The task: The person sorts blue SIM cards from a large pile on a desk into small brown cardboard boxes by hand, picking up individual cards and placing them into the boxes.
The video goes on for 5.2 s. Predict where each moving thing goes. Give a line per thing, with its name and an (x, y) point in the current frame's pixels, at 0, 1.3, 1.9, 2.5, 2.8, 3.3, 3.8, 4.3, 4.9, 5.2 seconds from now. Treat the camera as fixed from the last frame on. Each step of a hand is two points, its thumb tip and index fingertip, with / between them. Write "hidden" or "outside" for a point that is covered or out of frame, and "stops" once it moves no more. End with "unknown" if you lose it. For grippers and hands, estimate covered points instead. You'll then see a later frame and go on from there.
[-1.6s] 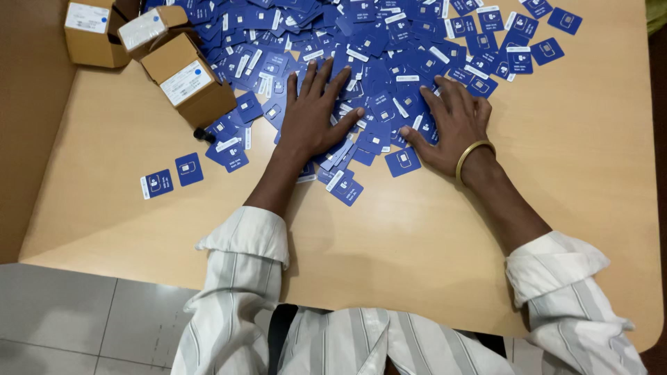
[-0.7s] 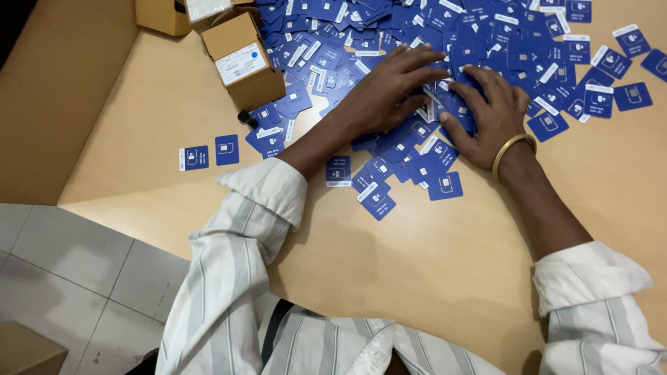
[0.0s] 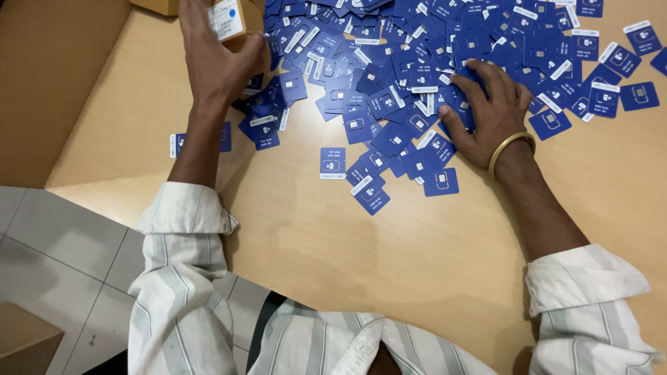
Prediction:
small brown cardboard box: (236, 21) (479, 80) (463, 82) (453, 78) (454, 79) (469, 62) (475, 42) (466, 26) (451, 7) (449, 12)
left hand: (251, 40)/outside (467, 138)/(463, 24) (433, 114)/(440, 56) (432, 96)/(437, 50) (427, 92)/(438, 42) (442, 73)/outside (489, 76)/(461, 36) (462, 42)/(450, 10) (439, 22)/outside (435, 25)/outside
right hand: (445, 112)/(458, 81) (465, 124)/(541, 61) (441, 107)/(506, 45) (440, 95)/(477, 53) (442, 102)/(476, 57) (459, 92)/(506, 55) (482, 72)/(534, 39) (479, 80)/(535, 27) (448, 108)/(475, 78) (446, 117)/(468, 90)

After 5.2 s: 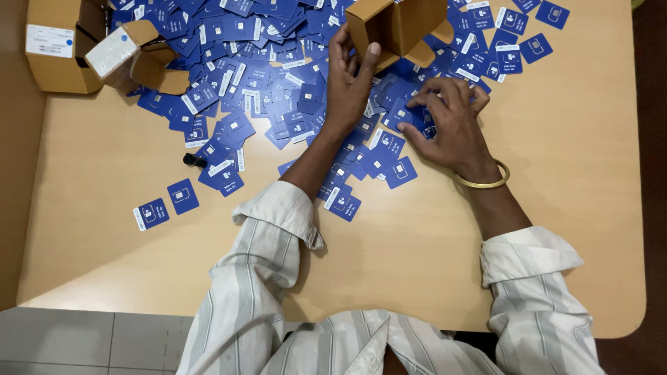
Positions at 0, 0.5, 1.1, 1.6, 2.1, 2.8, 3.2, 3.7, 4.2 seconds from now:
small brown cardboard box: (384, 28) (391, 35) (396, 36) (399, 39) (401, 38) (379, 21) (378, 20) (379, 24) (389, 30)
blue SIM card: hidden (414, 115) (406, 90) (401, 84) (406, 81) hidden hidden hidden hidden
blue SIM card: hidden hidden hidden hidden hidden (405, 116) (405, 116) (402, 120) (410, 93)
left hand: (374, 50)/(355, 22) (379, 51)/(362, 20) (381, 59)/(364, 29) (387, 62)/(370, 30) (387, 62)/(371, 31) (367, 52)/(345, 23) (364, 50)/(343, 23) (365, 51)/(345, 23) (375, 53)/(358, 24)
right hand: (398, 131)/(412, 105) (399, 136)/(407, 99) (425, 98)/(420, 96) (413, 97)/(405, 85) (427, 90)/(422, 85) (409, 127)/(400, 102) (394, 132)/(399, 100) (399, 114)/(403, 113) (418, 97)/(429, 84)

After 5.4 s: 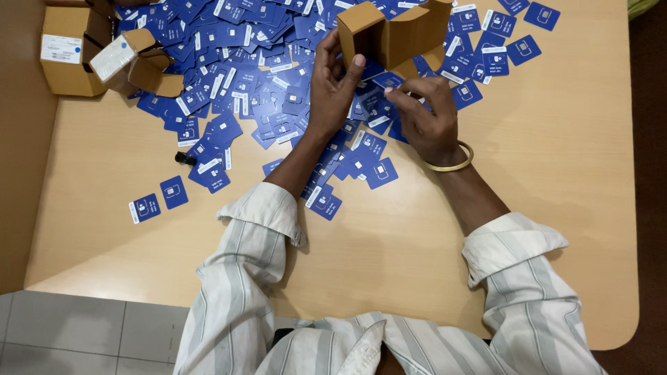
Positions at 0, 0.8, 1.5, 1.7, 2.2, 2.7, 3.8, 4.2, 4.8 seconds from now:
small brown cardboard box: (373, 36) (378, 38) (382, 47) (378, 47) (342, 29) (353, 36) (368, 33) (361, 28) (367, 32)
blue SIM card: (388, 81) (377, 73) (381, 76) (374, 75) (345, 54) (355, 61) hidden hidden hidden
blue SIM card: hidden hidden hidden hidden (389, 95) (380, 100) (367, 63) (362, 57) hidden
blue SIM card: hidden hidden hidden hidden hidden hidden hidden (368, 104) (369, 73)
left hand: (360, 60)/(342, 28) (365, 63)/(346, 28) (378, 76)/(345, 21) (386, 90)/(344, 19) (358, 64)/(308, 7) (365, 75)/(323, 10) (361, 74)/(357, 57) (355, 70)/(354, 53) (354, 76)/(362, 41)
right hand: (394, 96)/(389, 92) (389, 94)/(384, 82) (411, 86)/(405, 50) (410, 90)/(411, 54) (389, 109)/(385, 78) (391, 96)/(380, 82) (380, 102)/(376, 93) (364, 117)/(362, 94) (379, 82)/(380, 81)

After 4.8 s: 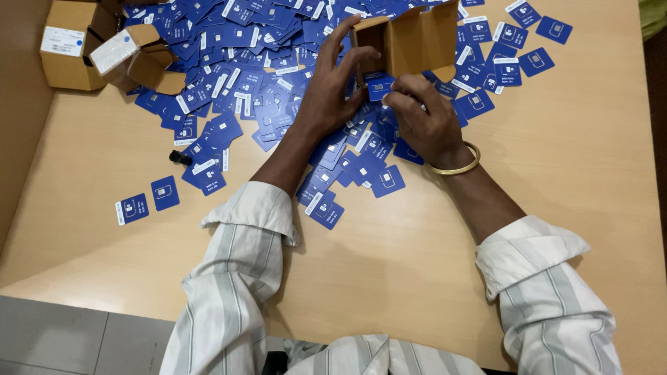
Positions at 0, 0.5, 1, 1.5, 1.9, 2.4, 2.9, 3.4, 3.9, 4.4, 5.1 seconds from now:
small brown cardboard box: (379, 48) (375, 45) (357, 33) (370, 39) (384, 46) (383, 46) (350, 27) (353, 30) (355, 31) (353, 32) (365, 35)
blue SIM card: (380, 87) (375, 75) (361, 60) hidden hidden hidden hidden hidden hidden hidden hidden
blue SIM card: hidden hidden (373, 122) (378, 89) (384, 87) (376, 76) (357, 53) (360, 56) (361, 57) (359, 56) (366, 62)
blue SIM card: hidden hidden hidden hidden hidden hidden hidden hidden hidden (370, 109) (381, 77)
left hand: (364, 91)/(374, 56) (367, 90)/(369, 70) (363, 71)/(357, 45) (361, 80)/(366, 37) (366, 90)/(380, 43) (366, 91)/(381, 43) (359, 62)/(351, 49) (359, 68)/(352, 33) (358, 70)/(351, 33) (360, 67)/(349, 32) (364, 78)/(362, 38)
right hand: (390, 97)/(391, 96) (370, 120)/(368, 104) (370, 133)/(358, 104) (369, 109)/(389, 86) (372, 100)/(395, 80) (389, 88)/(388, 76) (374, 122)/(371, 97) (366, 122)/(374, 86) (363, 130)/(363, 96) (356, 140)/(359, 94) (395, 87)/(394, 80)

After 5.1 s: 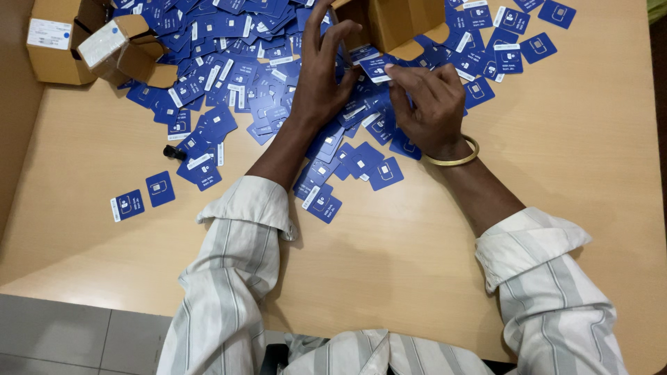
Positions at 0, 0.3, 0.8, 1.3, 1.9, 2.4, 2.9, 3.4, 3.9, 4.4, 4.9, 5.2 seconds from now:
small brown cardboard box: (361, 25) (376, 33) (357, 27) (354, 27) (354, 26) (362, 31) (369, 34) (373, 36) (356, 30) (357, 32) (347, 30) (341, 31)
blue SIM card: (377, 68) (377, 67) (363, 53) (360, 50) (360, 51) (366, 58) (368, 60) hidden hidden hidden hidden hidden
blue SIM card: hidden hidden hidden (362, 113) (363, 104) (369, 87) (389, 72) (371, 63) (362, 49) (363, 54) (343, 35) (338, 39)
blue SIM card: hidden hidden hidden hidden hidden hidden hidden hidden hidden (392, 96) (385, 79) (405, 63)
left hand: (360, 69)/(357, 28) (359, 77)/(369, 39) (362, 65)/(357, 31) (365, 59)/(347, 14) (365, 61)/(350, 21) (367, 68)/(363, 27) (370, 72)/(367, 30) (364, 75)/(369, 30) (362, 60)/(347, 15) (361, 68)/(350, 19) (342, 41)/(339, 13) (396, 76)/(392, 37)
right hand: (392, 78)/(391, 70) (393, 79)/(390, 63) (364, 124)/(355, 101) (365, 134)/(355, 97) (377, 106)/(361, 97) (384, 86)/(390, 81) (399, 77)/(403, 78) (392, 78)/(388, 61) (365, 113)/(392, 81) (372, 111)/(389, 76) (397, 72)/(398, 63) (412, 60)/(416, 48)

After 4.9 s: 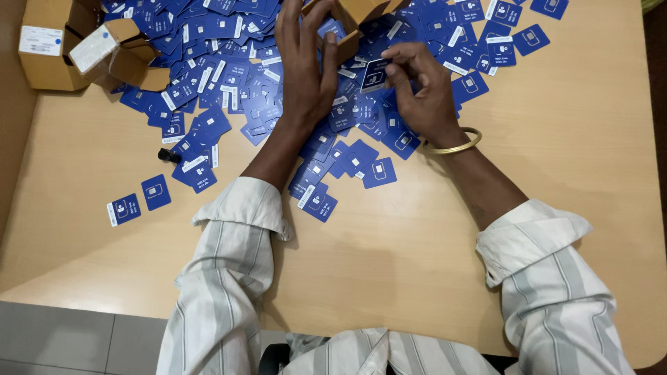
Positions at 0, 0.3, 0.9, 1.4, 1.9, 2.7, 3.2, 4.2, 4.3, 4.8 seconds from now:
blue SIM card: (375, 74) (395, 57) (381, 56) (378, 64) (377, 67) (374, 69) (374, 70) (410, 43) (411, 47) (398, 50)
left hand: (331, 36)/(327, 8) (385, 70)/(381, 31) (373, 63)/(379, 43) (372, 67)/(376, 48) (371, 74)/(375, 51) (370, 76)/(356, 62) (368, 77)/(355, 64) (346, 37)/(342, 20) (347, 37)/outside (349, 58)/(308, 0)
right hand: (387, 67)/(387, 57) (401, 54)/(405, 41) (374, 88)/(380, 32) (376, 87)/(375, 35) (375, 96)/(371, 42) (374, 102)/(367, 51) (372, 103)/(366, 54) (392, 60)/(421, 17) (394, 62)/(419, 29) (414, 48)/(404, 44)

